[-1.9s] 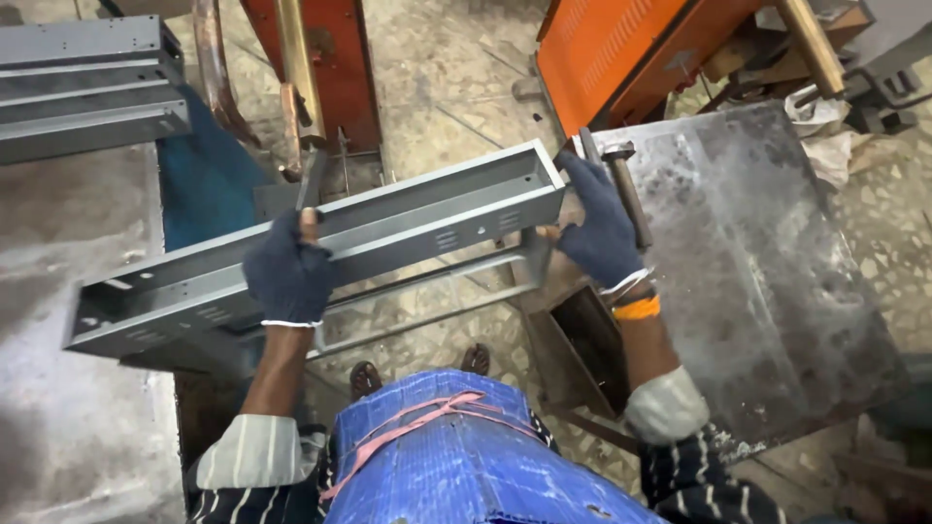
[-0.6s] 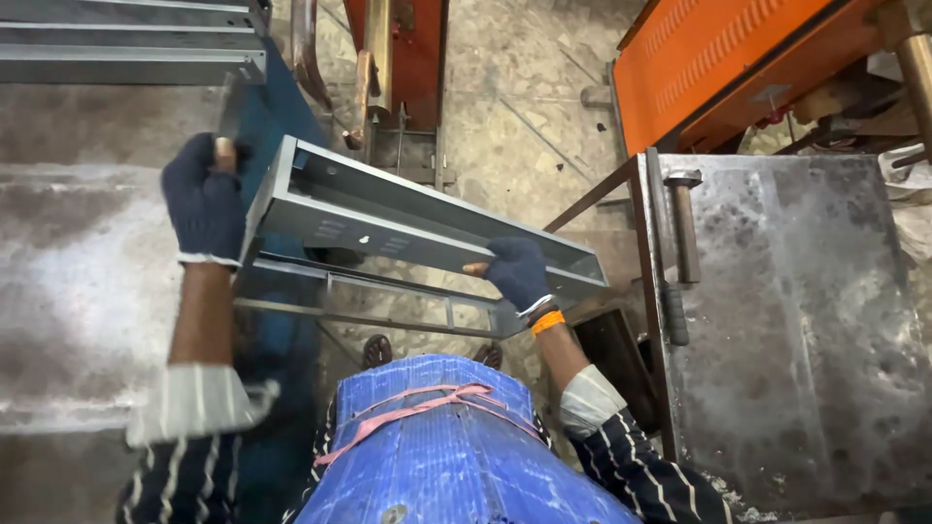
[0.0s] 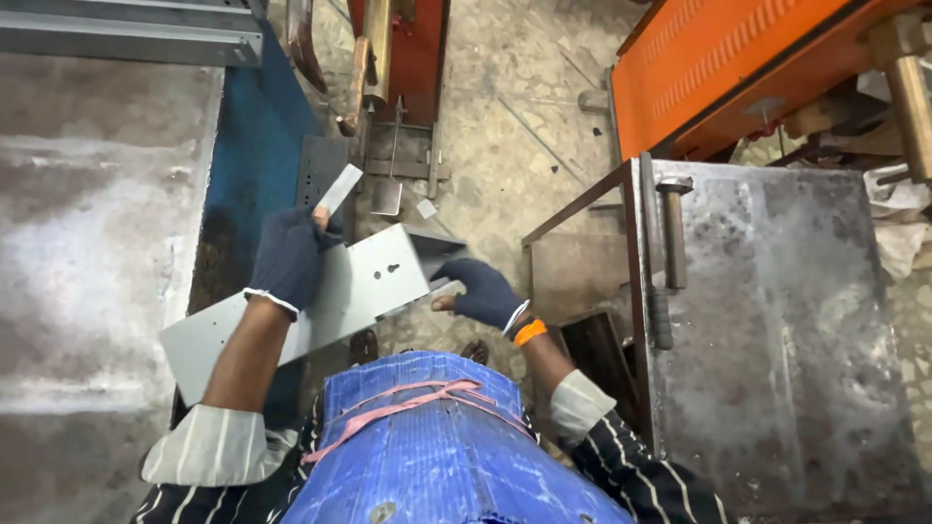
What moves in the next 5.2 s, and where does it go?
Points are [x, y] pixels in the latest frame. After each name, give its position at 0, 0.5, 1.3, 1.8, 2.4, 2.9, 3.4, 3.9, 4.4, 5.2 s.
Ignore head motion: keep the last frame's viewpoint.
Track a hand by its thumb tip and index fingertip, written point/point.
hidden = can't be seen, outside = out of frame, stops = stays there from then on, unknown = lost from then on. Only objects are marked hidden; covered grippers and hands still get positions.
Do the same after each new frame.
grey sheet-metal frame with vents: [342, 298] [268, 298] [240, 179] [227, 155] [233, 193] [221, 212] [237, 200] [251, 203] [242, 202] [245, 211]
small steel try square: [336, 192] [257, 178] [222, 55] [213, 1] [218, 55] [244, 146] [356, 143] [354, 116] [350, 119] [343, 125]
left hand: [325, 207]/[332, 229] [243, 198]/[253, 222] [204, 62]/[223, 101] [191, 8]/[213, 51] [197, 68]/[219, 108] [219, 153]/[240, 146] [253, 119]/[230, 74] [268, 121]/[249, 89] [266, 119]/[252, 84] [268, 125]/[257, 96]
right hand: [437, 308]/[442, 275] [365, 246]/[364, 228] [275, 152]/[318, 55] [274, 118]/[316, 16] [282, 168]/[324, 80] [320, 161]/[339, 164] [367, 149]/[367, 134] [372, 136]/[354, 100] [328, 81]/[318, 75] [338, 114]/[331, 94]

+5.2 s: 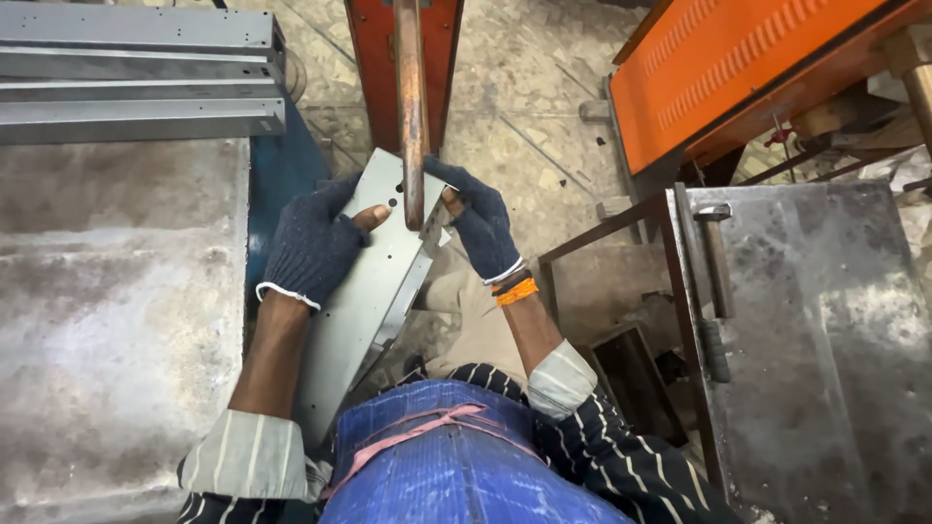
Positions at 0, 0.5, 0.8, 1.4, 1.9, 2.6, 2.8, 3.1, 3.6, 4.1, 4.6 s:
grey sheet-metal frame with vents: [364, 291] [373, 293] [375, 296] [387, 310] [382, 311] [384, 313] [381, 315] [379, 316] [384, 314] [380, 316] [376, 315]
left hand: [387, 210]/[367, 180] [393, 214]/[378, 182] [396, 217]/[380, 187] [407, 234]/[386, 193] [403, 234]/[388, 199] [403, 237]/[384, 203] [400, 238]/[385, 207] [400, 241]/[384, 207] [405, 244]/[383, 206] [405, 240]/[383, 203] [393, 228]/[383, 205]
right hand: [443, 189]/[428, 168] [447, 193]/[433, 170] [450, 196]/[439, 174] [448, 243]/[454, 188] [414, 244]/[452, 189] [415, 246]/[452, 193] [428, 256]/[448, 190] [449, 214]/[437, 195] [456, 214]/[447, 199] [416, 256]/[458, 202] [425, 264]/[457, 205]

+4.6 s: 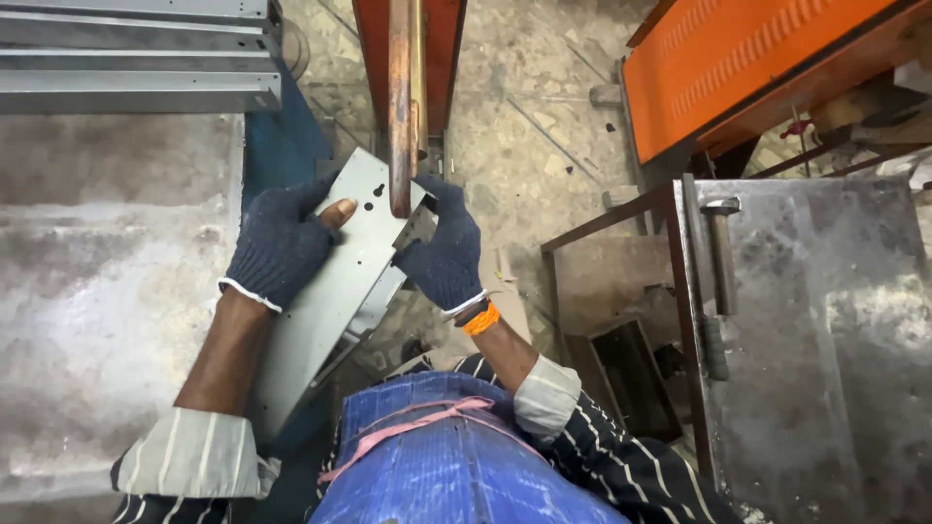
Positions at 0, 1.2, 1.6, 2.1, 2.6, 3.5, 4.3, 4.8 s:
grey sheet-metal frame with vents: [335, 291] [341, 267] [344, 257] [350, 268] [350, 249] [286, 222] [303, 270] [350, 308]
left hand: [351, 201]/[345, 177] [355, 175]/[349, 155] [358, 168]/[349, 146] [364, 181]/[358, 154] [363, 163]/[358, 142] [355, 135]/[324, 117] [312, 157]/[302, 197] [407, 217]/[396, 190]
right hand: [390, 240]/[422, 179] [391, 207]/[422, 148] [396, 198]/[426, 142] [392, 223]/[430, 162] [438, 212]/[428, 135] [389, 246]/[417, 166] [430, 215]/[419, 185] [424, 191]/[422, 180]

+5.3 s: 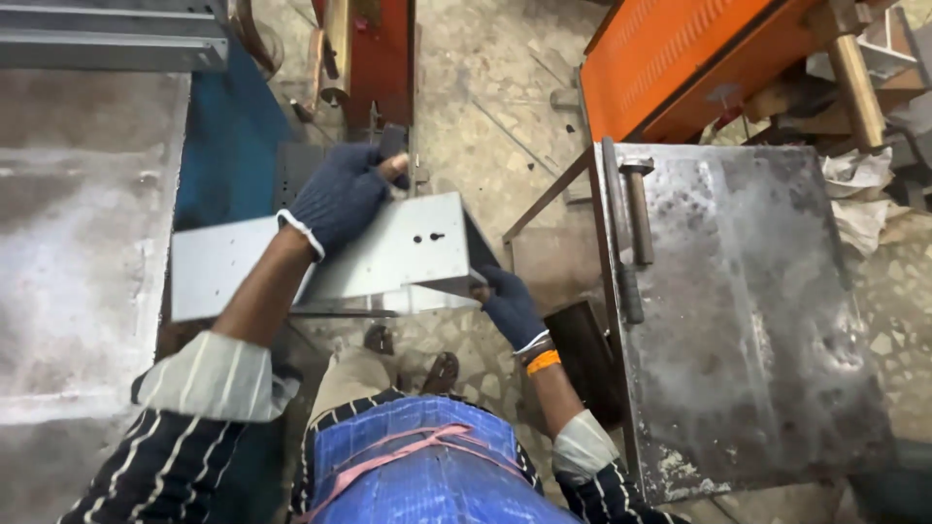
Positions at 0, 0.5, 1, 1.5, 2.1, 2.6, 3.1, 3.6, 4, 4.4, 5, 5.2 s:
grey sheet-metal frame with vents: [364, 265] [456, 297] [545, 369] [669, 376] [814, 378] outside outside [751, 219] stops
small steel try square: [393, 148] [438, 130] [510, 143] [500, 109] [625, 203] [662, 264] [640, 263] [627, 257] [557, 244] [515, 253] [404, 235] [314, 267]
left hand: [400, 156]/[386, 178] [451, 142]/[447, 146] [515, 156]/[508, 158] [525, 124]/[497, 165] [629, 215]/[635, 212] [665, 273]/[653, 280] [640, 269]/[627, 280] [625, 262]/[618, 272] [554, 249]/[551, 266] [511, 261]/[513, 277] [405, 250]/[399, 217] [312, 280]/[310, 252]
right hand: [472, 292]/[469, 271] [519, 308]/[530, 313] [601, 325]/[623, 334] [666, 297]/[683, 325] [738, 297]/[763, 322] [850, 285]/[891, 322] [877, 266]/[912, 284] [833, 263]/[901, 243] [625, 268]/[644, 265] [626, 260]/[639, 256] [619, 259]/[632, 259] [594, 260]/[621, 240]

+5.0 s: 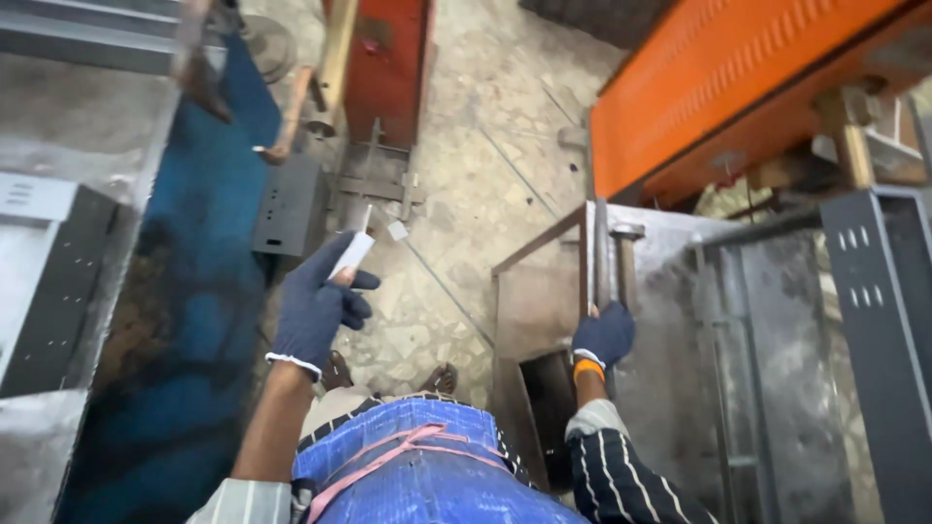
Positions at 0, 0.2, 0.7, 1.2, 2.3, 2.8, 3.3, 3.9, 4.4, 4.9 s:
small steel try square: [352, 255] [254, 273] hidden hidden hidden hidden hidden [315, 319] [213, 164] [242, 158]
grey sheet-metal frame with vents: [36, 284] [36, 284] [36, 284] outside [315, 282] [449, 292] [391, 262] [351, 257] [349, 261] [356, 263]
left hand: [349, 270]/[352, 235] [249, 286]/[254, 256] [163, 322]/[140, 310] [113, 286]/[101, 288] [460, 274]/[445, 272] [422, 305]/[425, 302] [338, 301]/[357, 289] [311, 301]/[333, 301] [203, 166]/[210, 145] [268, 187]/[261, 152]
right hand: [591, 310]/[605, 313] [566, 308]/[595, 292] [305, 269]/[301, 237] [222, 298]/[227, 282] [485, 238]/[452, 222] [426, 249]/[400, 230] [370, 198]/[353, 196] [293, 264]/[306, 157] [289, 268]/[307, 168] [275, 250]/[304, 161]

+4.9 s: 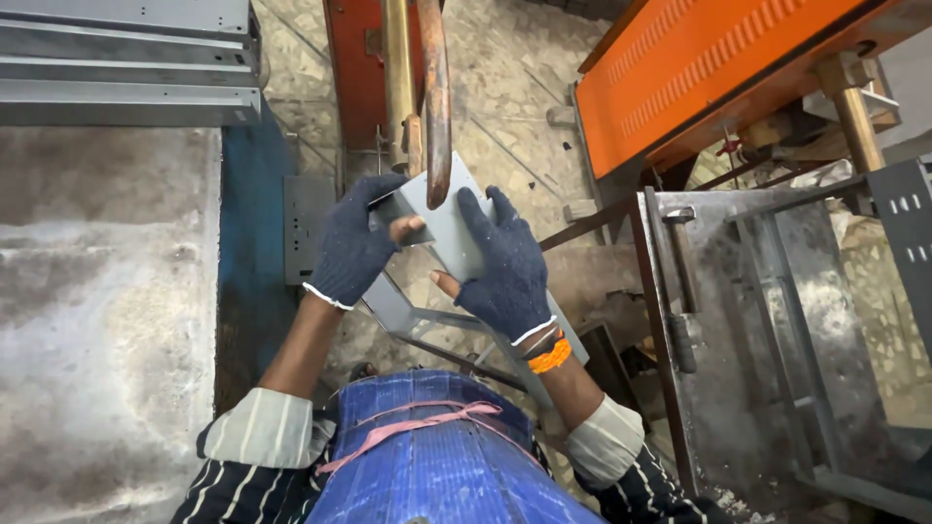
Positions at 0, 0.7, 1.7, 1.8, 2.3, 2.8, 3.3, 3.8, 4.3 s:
grey sheet-metal frame with vents: [466, 277] [463, 279] [471, 278] [472, 277] [476, 274] [466, 274] [464, 269] [473, 271] [484, 264]
left hand: [420, 221]/[401, 185] [416, 210]/[392, 165] [380, 213]/[387, 189] [389, 204]/[394, 180] [389, 197]/[396, 176] [414, 197]/[404, 173] [408, 188]/[356, 130] [413, 179]/[367, 122] [389, 184]/[387, 158]

